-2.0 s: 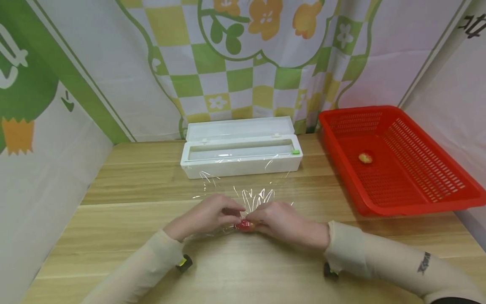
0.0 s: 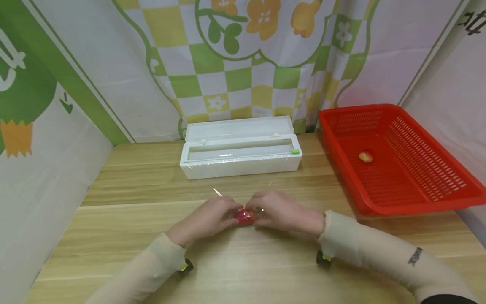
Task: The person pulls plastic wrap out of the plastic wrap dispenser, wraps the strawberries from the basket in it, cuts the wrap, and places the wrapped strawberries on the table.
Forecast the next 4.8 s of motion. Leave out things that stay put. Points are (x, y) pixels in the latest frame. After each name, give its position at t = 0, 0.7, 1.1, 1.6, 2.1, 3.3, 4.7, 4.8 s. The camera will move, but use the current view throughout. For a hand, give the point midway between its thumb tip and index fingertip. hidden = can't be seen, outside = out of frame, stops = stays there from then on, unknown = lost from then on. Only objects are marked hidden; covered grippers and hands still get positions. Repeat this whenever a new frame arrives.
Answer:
red strawberry: (245, 217) (243, 210) (241, 204) (241, 199) (240, 197) (240, 189) stops
clear plastic wrap sheet: (243, 191) (241, 188) (240, 185) (241, 182) (239, 182) (240, 183) (253, 186) (254, 186)
left hand: (236, 215) (236, 212) (235, 204) (232, 198) (232, 197) (231, 185) (237, 188) (237, 188)
right hand: (243, 216) (242, 208) (241, 199) (238, 198) (239, 193) (242, 188) (275, 189) (277, 189)

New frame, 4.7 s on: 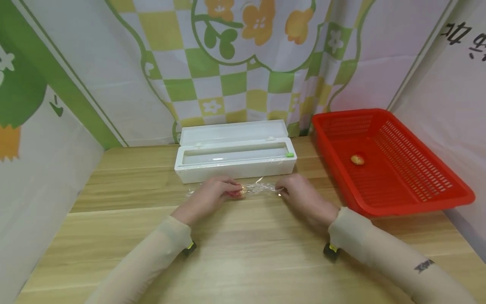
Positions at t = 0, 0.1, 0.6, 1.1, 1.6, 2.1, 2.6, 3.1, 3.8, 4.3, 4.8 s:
left hand: (233, 192) (233, 191) (234, 191) (232, 189) (233, 190) (245, 172) (279, 153) (283, 156) (280, 155) (258, 158) (234, 160)
right hand: (271, 192) (273, 192) (282, 186) (280, 169) (280, 166) (281, 165) (283, 165) (283, 164) (281, 165) (283, 164) (285, 166)

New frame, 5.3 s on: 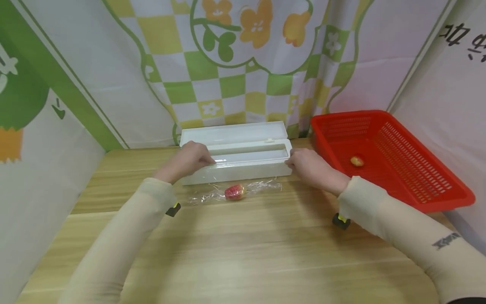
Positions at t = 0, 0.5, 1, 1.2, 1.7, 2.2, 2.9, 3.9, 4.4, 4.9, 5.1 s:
red strawberry: (235, 192) (235, 192) (235, 192) (235, 192) (235, 192) (235, 192) (234, 191) (239, 200) (244, 209) (243, 212) (244, 213)
clear plastic wrap sheet: (241, 187) (241, 187) (241, 187) (241, 187) (241, 187) (241, 187) (249, 186) (253, 195) (255, 199) (252, 206) (251, 206)
left hand: (207, 164) (193, 166) (176, 168) (176, 166) (175, 166) (190, 167) (231, 193) (237, 200) (240, 209) (240, 213) (240, 215)
right hand: (283, 168) (282, 167) (282, 167) (284, 168) (282, 167) (280, 166) (279, 164) (282, 165) (276, 171) (254, 204) (250, 209)

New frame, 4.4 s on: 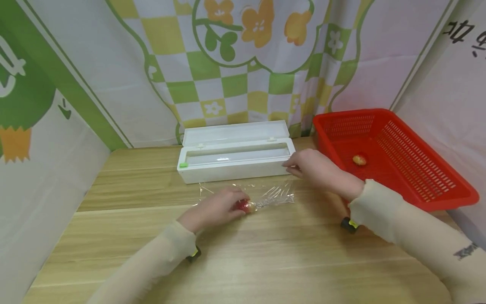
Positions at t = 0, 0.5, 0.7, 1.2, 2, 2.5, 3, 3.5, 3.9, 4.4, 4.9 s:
red strawberry: (245, 207) (244, 210) (245, 211) (249, 215) (251, 216) (251, 213) (253, 211) (253, 210) (252, 207) (252, 204) (251, 201)
clear plastic wrap sheet: (256, 198) (253, 204) (252, 204) (253, 209) (255, 213) (254, 211) (255, 210) (256, 208) (255, 206) (254, 203) (253, 200)
left hand: (242, 207) (242, 211) (242, 213) (247, 216) (245, 217) (244, 212) (244, 213) (244, 211) (243, 208) (242, 205) (243, 197)
right hand: (277, 170) (256, 202) (252, 207) (248, 216) (251, 211) (250, 213) (251, 212) (251, 210) (249, 208) (246, 205) (244, 202)

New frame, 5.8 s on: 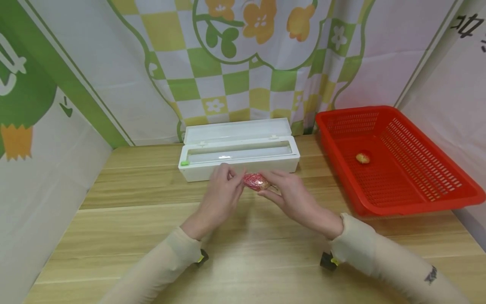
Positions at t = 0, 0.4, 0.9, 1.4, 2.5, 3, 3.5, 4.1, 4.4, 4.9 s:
red strawberry: (255, 182) (251, 183) (249, 185) (250, 185) (250, 184) (251, 183) (249, 180) (240, 178) (243, 180) (244, 186)
clear plastic wrap sheet: (257, 182) (254, 184) (254, 188) (254, 188) (259, 188) (256, 184) (252, 180) (258, 186) (258, 191) (252, 202)
left hand: (240, 177) (241, 183) (245, 180) (250, 185) (250, 182) (251, 178) (250, 178) (240, 171) (240, 171) (245, 182)
right hand: (248, 184) (246, 185) (244, 186) (246, 185) (255, 176) (252, 179) (251, 180) (256, 181) (256, 200) (255, 205)

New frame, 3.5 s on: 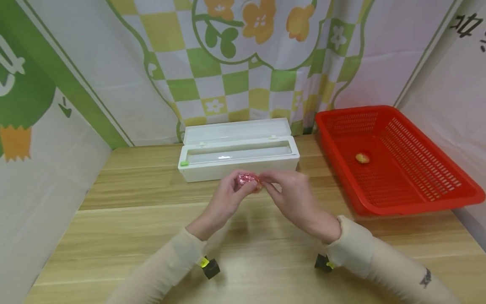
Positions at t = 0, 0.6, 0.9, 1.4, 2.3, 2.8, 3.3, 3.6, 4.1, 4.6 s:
red strawberry: (249, 181) (240, 178) (243, 180) (244, 187) (260, 200) (255, 199) (258, 200) (266, 198) (263, 198) (261, 194)
clear plastic wrap sheet: (252, 180) (257, 186) (257, 191) (252, 203) (263, 209) (265, 203) (264, 202) (270, 201) (266, 198) (265, 195)
left hand: (249, 178) (239, 172) (240, 171) (245, 182) (261, 192) (264, 201) (262, 201) (264, 196) (264, 193) (259, 191)
right hand: (251, 180) (256, 182) (256, 200) (255, 206) (259, 203) (261, 200) (264, 198) (264, 195) (262, 193) (262, 190)

